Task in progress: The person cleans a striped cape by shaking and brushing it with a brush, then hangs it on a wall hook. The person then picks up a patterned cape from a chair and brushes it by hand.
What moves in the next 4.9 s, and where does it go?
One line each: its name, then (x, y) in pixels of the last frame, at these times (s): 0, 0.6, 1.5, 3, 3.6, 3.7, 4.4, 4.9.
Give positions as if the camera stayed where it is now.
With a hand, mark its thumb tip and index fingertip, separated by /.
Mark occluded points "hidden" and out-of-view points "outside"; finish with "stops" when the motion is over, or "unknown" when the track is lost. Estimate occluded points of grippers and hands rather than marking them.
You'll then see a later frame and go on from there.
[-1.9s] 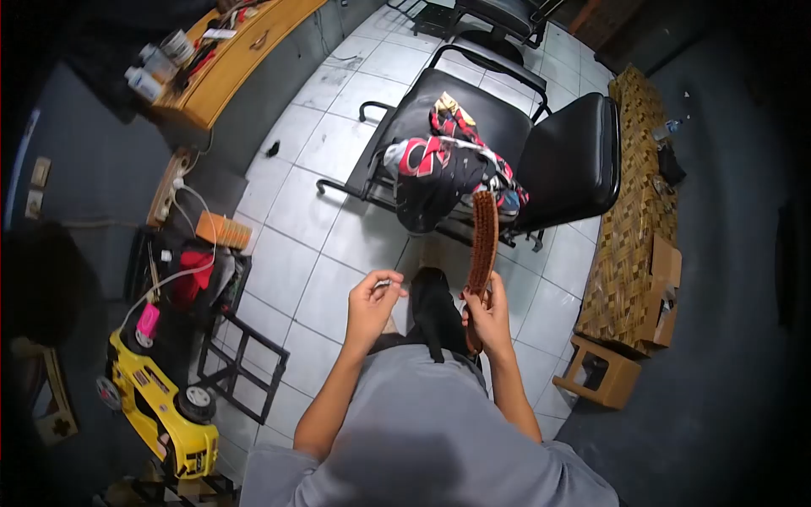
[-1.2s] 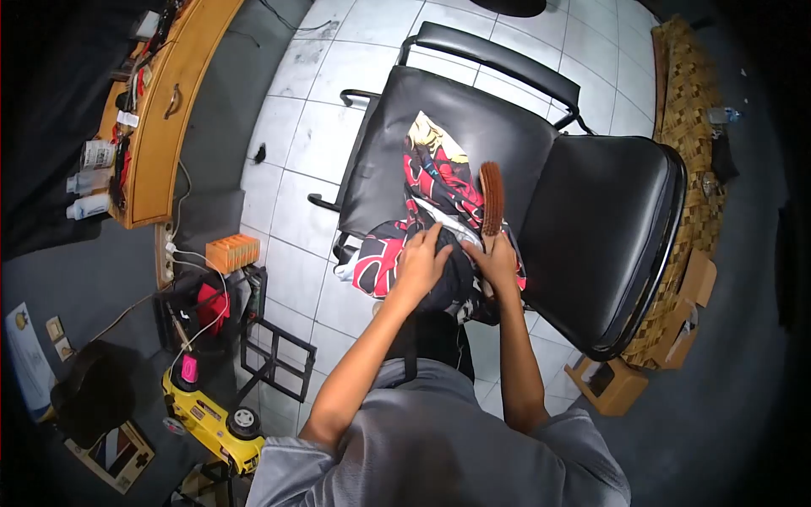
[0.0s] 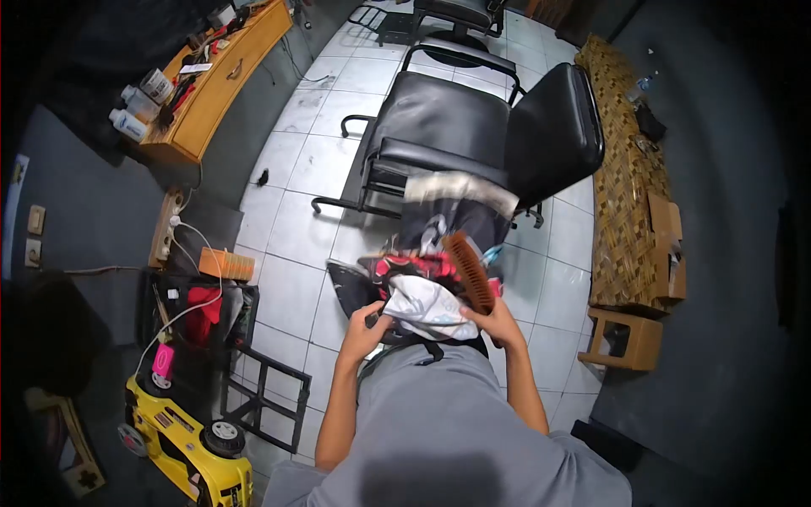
wooden hand brush with brown bristles: (471, 276) (561, 348) (485, 406) (473, 451) (476, 458) (476, 458) (425, 494) (437, 443)
black, red and white patterned cape: (428, 273) (453, 396) (461, 495) (412, 429) (416, 481) (418, 493) (432, 498) (413, 490)
left hand: (391, 318)/(394, 311) (385, 408)/(381, 401) outside (369, 476)/(371, 466) (382, 481)/(379, 476) (388, 490)/(385, 484) (432, 495)/(436, 491) outside
right hand: (464, 311)/(466, 297) (533, 363)/(530, 361) (497, 423)/(499, 415) (483, 470)/(485, 462) (476, 481)/(484, 469) (470, 481)/(478, 468) outside/(440, 502) (437, 472)/(442, 454)

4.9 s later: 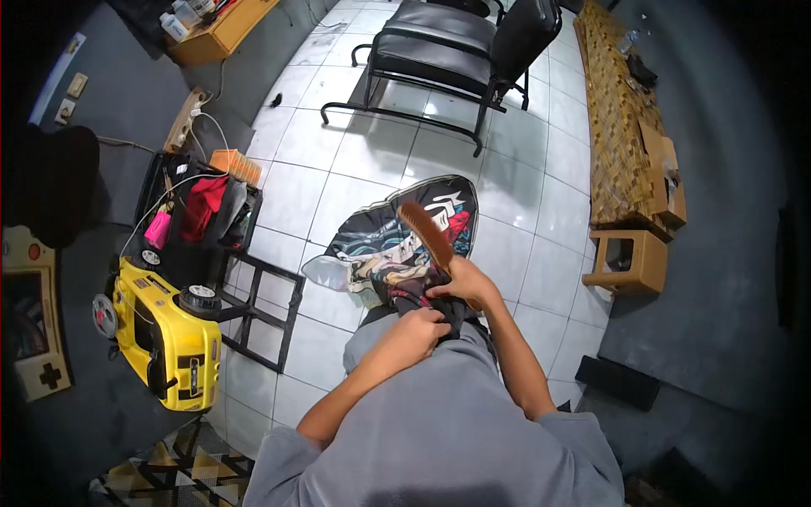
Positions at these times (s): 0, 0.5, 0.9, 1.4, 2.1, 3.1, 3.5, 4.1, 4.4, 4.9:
wooden hand brush with brown bristles: (431, 241) (468, 177) (497, 177) (457, 198) (489, 203) (382, 222) (440, 242) (453, 267) (526, 142) (495, 224)
black, red and white patterned cape: (399, 257) (382, 249) (388, 236) (409, 247) (412, 211) (302, 197) (301, 231) (353, 189) (463, 164) (530, 105)
left hand: (433, 338)/(448, 328) (374, 294)/(380, 267) (426, 255)/(426, 248) (385, 207)/(390, 218) (382, 130)/(373, 120) (317, 182)/(281, 159) (284, 184)/(281, 168) (303, 134)/(303, 102) (450, 104)/(453, 110) (490, 43)/(489, 43)
right hand: (433, 289)/(438, 263) (418, 235)/(430, 231) (437, 220)/(443, 219) (470, 250)/(469, 217) (500, 239)/(485, 250) (392, 264)/(390, 271) (451, 271)/(449, 285) (454, 276)/(460, 284) (529, 178)/(503, 200) (504, 239)/(502, 247)

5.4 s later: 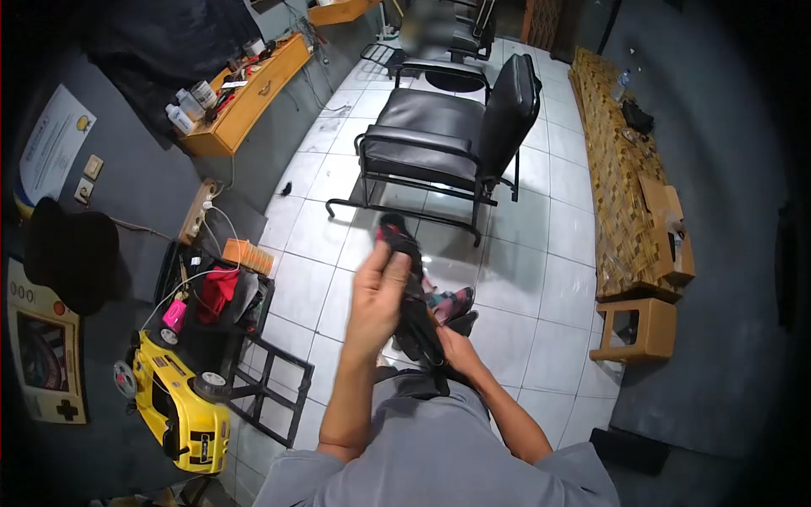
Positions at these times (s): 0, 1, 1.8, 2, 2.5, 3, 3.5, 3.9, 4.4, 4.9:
wooden hand brush with brown bristles: (474, 345) (467, 363) (456, 337) (453, 265) (446, 349) (406, 345) (445, 272) (439, 356) (388, 284) (430, 281)
black, red and white patterned cape: (416, 304) (332, 340) (340, 341) (364, 337) (321, 319) (340, 314) (372, 328) (342, 326) (364, 316) (367, 317)
left hand: (404, 253)/(412, 252) (323, 301)/(341, 288) (334, 294)/(333, 289) (354, 296)/(350, 284) (301, 272)/(303, 257) (332, 280)/(336, 247) (376, 283)/(375, 278) (316, 258)/(321, 242) (348, 243)/(352, 236) (332, 259)/(338, 242)
right hand: (441, 332)/(439, 334) (474, 369)/(482, 378) (468, 350)/(475, 362) (465, 303)/(447, 323) (456, 359)/(466, 367) (410, 342)/(414, 356) (456, 310)/(438, 330) (450, 363)/(462, 372) (394, 332)/(389, 345) (445, 318)/(439, 333)

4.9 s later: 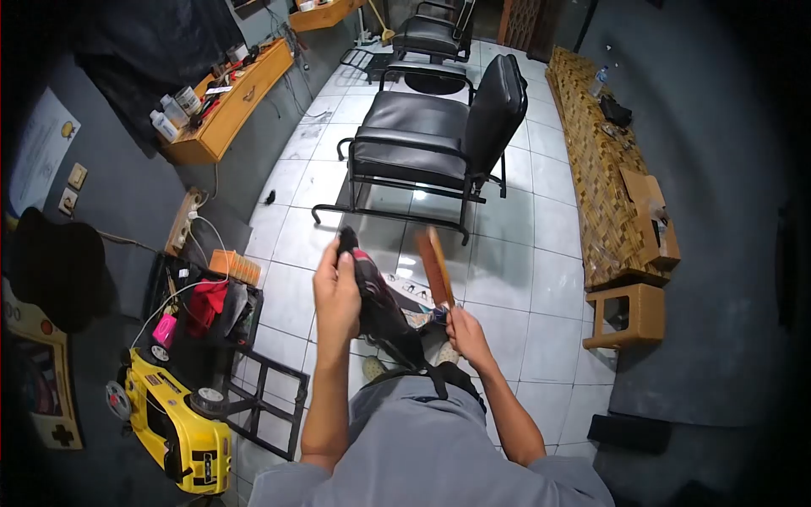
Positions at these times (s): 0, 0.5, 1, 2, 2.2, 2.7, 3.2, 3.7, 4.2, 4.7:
wooden hand brush with brown bristles: (437, 275) (445, 353) (446, 350) (450, 346) (476, 256) (444, 328) (448, 295) (455, 229) (446, 314) (401, 349)
black, red and white patterned cape: (387, 311) (379, 305) (397, 293) (382, 310) (394, 297) (373, 285) (383, 260) (377, 268) (362, 282) (368, 274)
left hand: (349, 253)/(352, 236) (305, 233)/(254, 217) (406, 273)/(351, 210) (381, 267)/(281, 206) (390, 271)/(301, 216) (375, 243)/(275, 197) (388, 243)/(294, 195) (377, 242)/(288, 214) (337, 233)/(253, 214) (360, 233)/(275, 205)
right hand: (455, 311)/(450, 326) (449, 356)/(458, 361) (416, 327)/(412, 342) (452, 349)/(461, 357) (486, 297)/(471, 320) (459, 343)/(466, 353) (411, 339)/(410, 340) (465, 280)/(449, 307) (457, 332)/(461, 335) (420, 360)/(423, 362)

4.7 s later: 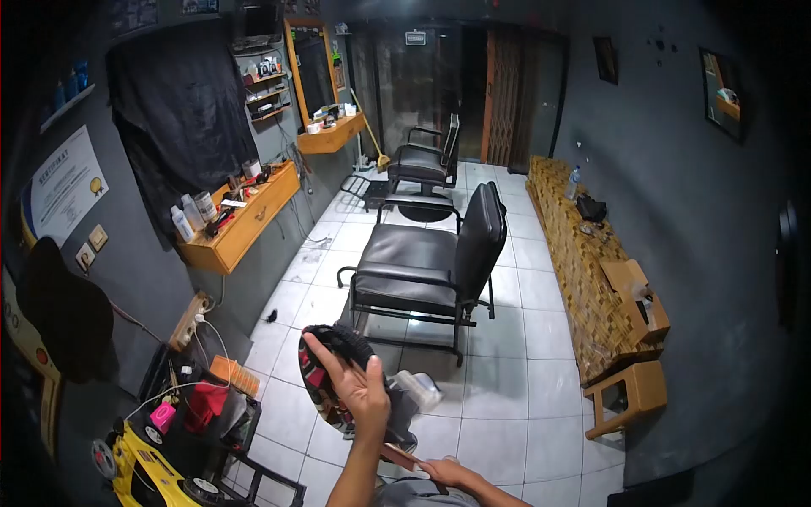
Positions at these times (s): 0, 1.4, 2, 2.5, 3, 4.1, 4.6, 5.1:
wooden hand brush with brown bristles: (403, 458) (430, 446) (427, 383) (457, 398) (451, 462) (464, 368) (453, 457) (396, 413)
black, red and white patterned cape: (380, 390) (409, 413) (421, 421) (421, 422) (402, 425) (408, 419) (377, 399) (383, 386)
left hand: (374, 361)/(309, 336) (393, 397)/(363, 343) (418, 406)/(417, 364) (391, 385)/(389, 367) (355, 370)/(345, 353) (393, 380)/(404, 358) (309, 331)/(314, 310) (350, 377)/(361, 352)
right hand: (421, 466)/(424, 469) (432, 453)/(431, 451) (445, 427)/(441, 438) (473, 423)/(469, 438) (463, 469)/(467, 472) (470, 406)/(457, 422) (456, 457)/(465, 463) (418, 429)/(422, 428)

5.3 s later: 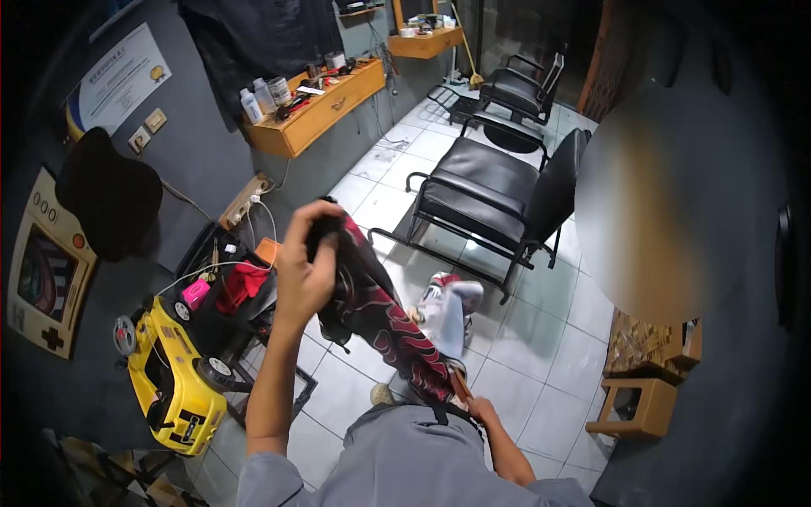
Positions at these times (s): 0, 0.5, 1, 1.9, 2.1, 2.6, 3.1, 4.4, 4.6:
wooden hand brush with brown bristles: (460, 387) (427, 293) (436, 310) (379, 328) (372, 329) (414, 389) (483, 302) (569, 338) (570, 333)
black, red and white patterned cape: (387, 317) (373, 352) (320, 363) (316, 355) (289, 336) (312, 303) (443, 354) (593, 374) (602, 383)
left hand: (330, 237)/(335, 211) (380, 303)/(410, 283) (330, 327)/(358, 310) (325, 322)/(328, 308) (324, 328)/(332, 299) (388, 302)/(367, 246) (496, 336)/(483, 300) (565, 387)/(564, 351) (589, 395)/(596, 360)
right hand: (466, 397)/(470, 404) (430, 345)/(422, 361) (420, 360)/(432, 346) (364, 375)/(367, 370) (376, 379)/(378, 374) (426, 397)/(434, 400) (498, 360)/(479, 377) (570, 368)/(557, 380) (572, 381)/(558, 381)

